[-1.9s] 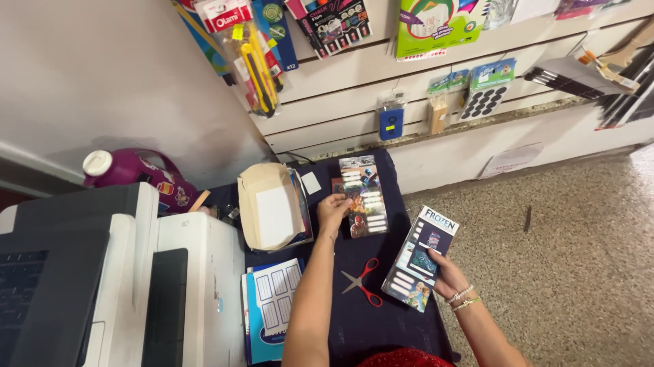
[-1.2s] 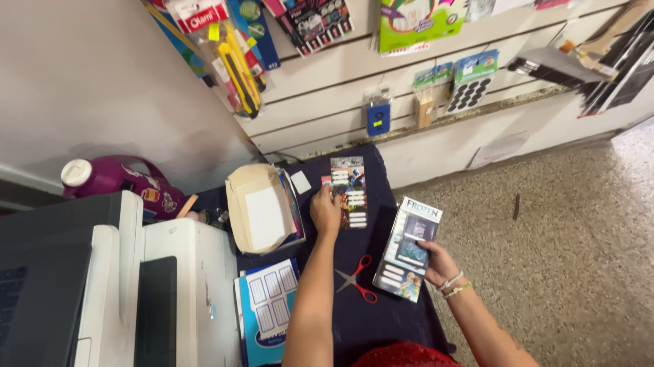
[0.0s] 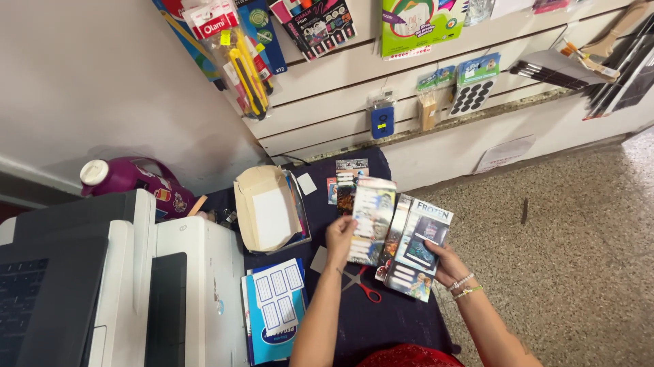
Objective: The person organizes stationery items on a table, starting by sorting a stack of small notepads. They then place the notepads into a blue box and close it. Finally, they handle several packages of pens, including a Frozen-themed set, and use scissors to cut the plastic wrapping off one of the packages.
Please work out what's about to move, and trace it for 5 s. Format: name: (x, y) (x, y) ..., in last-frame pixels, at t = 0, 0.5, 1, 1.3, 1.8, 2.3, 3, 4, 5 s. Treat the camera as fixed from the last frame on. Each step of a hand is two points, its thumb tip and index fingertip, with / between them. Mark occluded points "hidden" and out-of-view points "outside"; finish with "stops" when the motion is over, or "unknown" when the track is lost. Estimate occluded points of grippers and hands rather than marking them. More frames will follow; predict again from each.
stack of label sheets with Frozen cover: (419, 251) (422, 246) (421, 246) (418, 247) (415, 252) (417, 253) (416, 252) (415, 251) (371, 313)
Kevingston label sheet with cartoon faces: hidden hidden hidden hidden hidden hidden hidden (379, 237) (342, 181)
Kevingston label sheet with gorilla designs: (370, 221) (355, 192) (355, 194) (354, 196) (354, 196) hidden hidden hidden hidden
dark superhero label sheet: (393, 239) (397, 210) (400, 209) (396, 219) (392, 240) (360, 191) (324, 241) stops
left hand: (359, 222)/(359, 219) (343, 191)/(339, 194) (353, 198)/(347, 194) (385, 231)/(390, 231) (377, 242)/(375, 239) (347, 198)/(338, 194) (377, 217)/(376, 212) (376, 238)/(374, 233) (340, 194)/(332, 182)
right hand: (421, 240)/(421, 236) (425, 236)/(423, 233) (424, 235)/(422, 231) (421, 236)/(419, 233) (418, 242)/(417, 238) (418, 241)/(418, 238) (418, 241)/(417, 238) (417, 240)/(416, 236) (368, 309)/(344, 290)

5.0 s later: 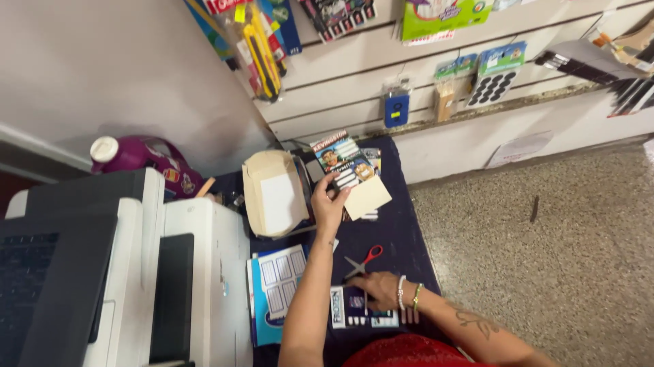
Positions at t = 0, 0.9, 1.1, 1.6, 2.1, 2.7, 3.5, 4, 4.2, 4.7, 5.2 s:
red-handled scissors: (365, 263) (364, 270) (370, 268) (397, 196) (375, 196) (374, 225) (343, 293) (345, 287) (351, 280) (354, 277) (356, 274)
Kevingston label sheet with cartoon faces: (349, 174) (345, 182) (337, 183) (327, 186) (314, 210) (312, 234) (311, 246) stops
left hand: (347, 188)/(339, 175) (340, 222)/(341, 198) (331, 223)/(333, 189) (360, 228)/(343, 196) (277, 231)/(238, 214) (308, 235)/(291, 184) (310, 233)/(310, 195) (309, 233)/(312, 194) (310, 233)/(312, 195) (309, 233)/(314, 194) (314, 235)/(320, 196)
right hand: (369, 304)/(346, 284) (383, 256)/(375, 249) (383, 263)/(374, 246) (372, 196)/(385, 171) (367, 195)/(373, 154) (381, 215)/(378, 205) (376, 261)/(370, 252) stops

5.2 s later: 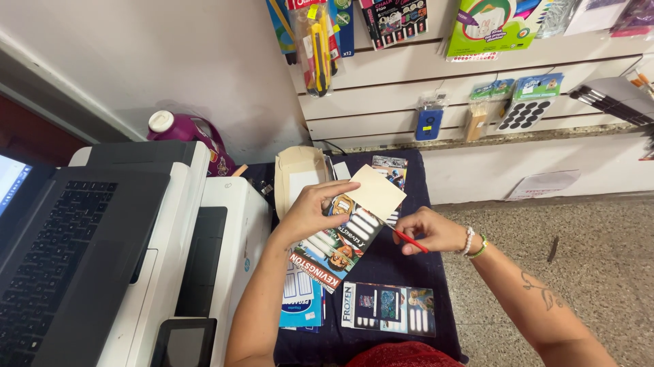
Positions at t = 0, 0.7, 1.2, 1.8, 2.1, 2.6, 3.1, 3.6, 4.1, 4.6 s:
red-handled scissors: (402, 234) (399, 234) (399, 234) (398, 233) (398, 232) (409, 228) (406, 251) (400, 263) (419, 255) (396, 255)
Kevingston label sheet with cartoon faces: (345, 229) (348, 236) (349, 240) (354, 245) (354, 245) (334, 240) (310, 272) (383, 168) (387, 181) (387, 186)
cream paper offcut: hidden hidden hidden (399, 205) (401, 206) (362, 203) (344, 246) (348, 241) stops
left hand: (347, 218)/(359, 183) (355, 222)/(367, 188) (360, 223)/(373, 189) (367, 225)/(382, 193) (371, 227)/(385, 195) (336, 235)/(345, 203) (321, 260)/(333, 234) (356, 169)/(350, 169) (397, 195)/(391, 200) (397, 240)/(392, 244)
right hand: (398, 253)/(396, 245) (393, 251)/(394, 243) (390, 248)/(405, 247) (385, 244)/(389, 233) (387, 244)/(388, 228) (404, 243)/(406, 241) (411, 269)/(415, 252) (407, 277)/(407, 260) (414, 269)/(421, 259) (402, 268)/(402, 254)

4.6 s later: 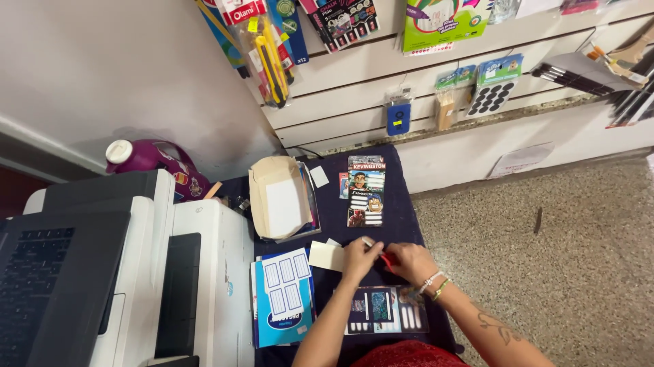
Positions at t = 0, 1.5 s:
left hand: (382, 242)/(378, 246) (386, 323)/(379, 294)
right hand: (390, 269)/(388, 254) (395, 316)/(395, 291)

